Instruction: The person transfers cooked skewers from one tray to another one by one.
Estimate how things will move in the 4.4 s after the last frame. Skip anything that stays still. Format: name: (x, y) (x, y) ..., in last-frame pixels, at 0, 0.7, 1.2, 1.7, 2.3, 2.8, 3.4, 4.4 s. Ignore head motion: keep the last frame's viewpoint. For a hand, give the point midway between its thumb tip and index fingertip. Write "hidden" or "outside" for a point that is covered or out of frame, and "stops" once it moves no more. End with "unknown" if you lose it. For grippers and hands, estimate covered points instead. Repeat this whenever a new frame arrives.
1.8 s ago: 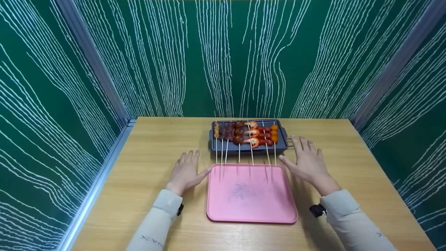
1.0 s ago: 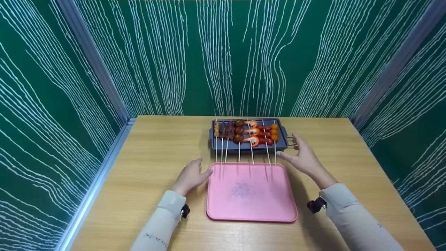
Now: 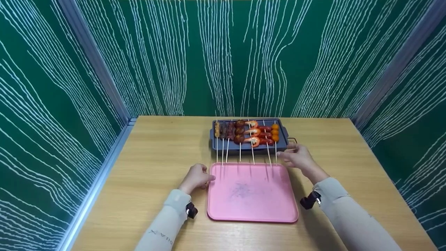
orange ball skewer: (275, 138) (275, 138) (275, 138) (276, 138) (278, 135) (281, 133) (285, 136) (287, 152)
right hand: (291, 148) (283, 153) (282, 152) (282, 152) (285, 149) (288, 148) (293, 154) (297, 174)

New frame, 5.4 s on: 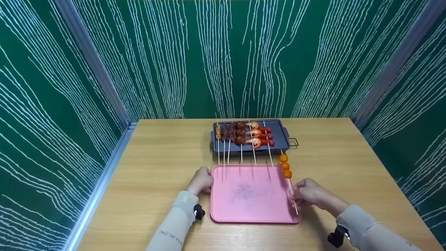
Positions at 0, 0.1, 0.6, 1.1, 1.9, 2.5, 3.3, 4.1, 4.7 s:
orange ball skewer: (287, 174) (287, 176) (286, 182) stops
right hand: (301, 197) (301, 198) (301, 204) (300, 203) (298, 204) (301, 185) (294, 163) (286, 153) (281, 155)

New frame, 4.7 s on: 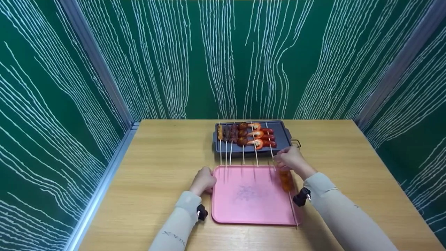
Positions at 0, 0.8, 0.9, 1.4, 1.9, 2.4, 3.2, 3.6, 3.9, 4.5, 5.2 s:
red sausage skewer: (270, 144) (270, 144) (270, 144) (270, 144) (271, 142) (272, 141) (275, 137) (277, 136) (277, 137) (281, 139) (283, 150)
right hand: (284, 156) (279, 156) (278, 155) (276, 155) (279, 152) (281, 151) (284, 148) (284, 149) (285, 149) (290, 153) (292, 164)

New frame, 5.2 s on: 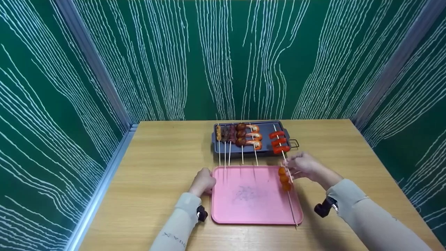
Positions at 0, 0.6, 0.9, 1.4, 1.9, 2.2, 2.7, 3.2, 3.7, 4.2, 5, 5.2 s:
red sausage skewer: (282, 150) (282, 159) (282, 167) (282, 174) (279, 184) (278, 187) (276, 187) stops
right hand: (291, 164) (292, 175) (293, 183) (294, 192) (293, 201) (291, 202) (288, 203) (287, 204) (287, 205) (288, 187) (279, 165) (277, 163)

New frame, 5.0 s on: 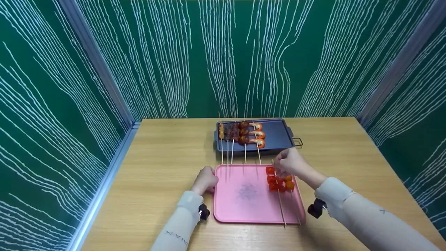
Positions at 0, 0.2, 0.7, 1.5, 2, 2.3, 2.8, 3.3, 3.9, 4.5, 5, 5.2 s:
shrimp skewer: (258, 142) (258, 142) (258, 142) (258, 142) (258, 142) (258, 142) (258, 142) (258, 142) (261, 140) (264, 137) (267, 135) (268, 136)
right hand: (282, 163) (280, 161) (278, 159) (272, 156) (268, 155) (267, 155) (265, 155) (265, 155) (269, 153) (271, 152) (274, 151) (275, 152)

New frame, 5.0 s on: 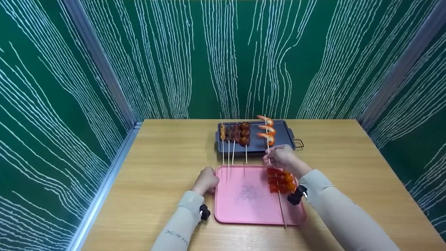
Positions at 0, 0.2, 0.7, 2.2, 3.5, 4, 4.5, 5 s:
shrimp skewer: (268, 137) (269, 137) (269, 137) (270, 154) (267, 179) (267, 185) (262, 187) (260, 188)
right hand: (275, 153) (276, 153) (277, 154) (279, 175) (279, 201) (280, 207) (273, 207) (271, 210)

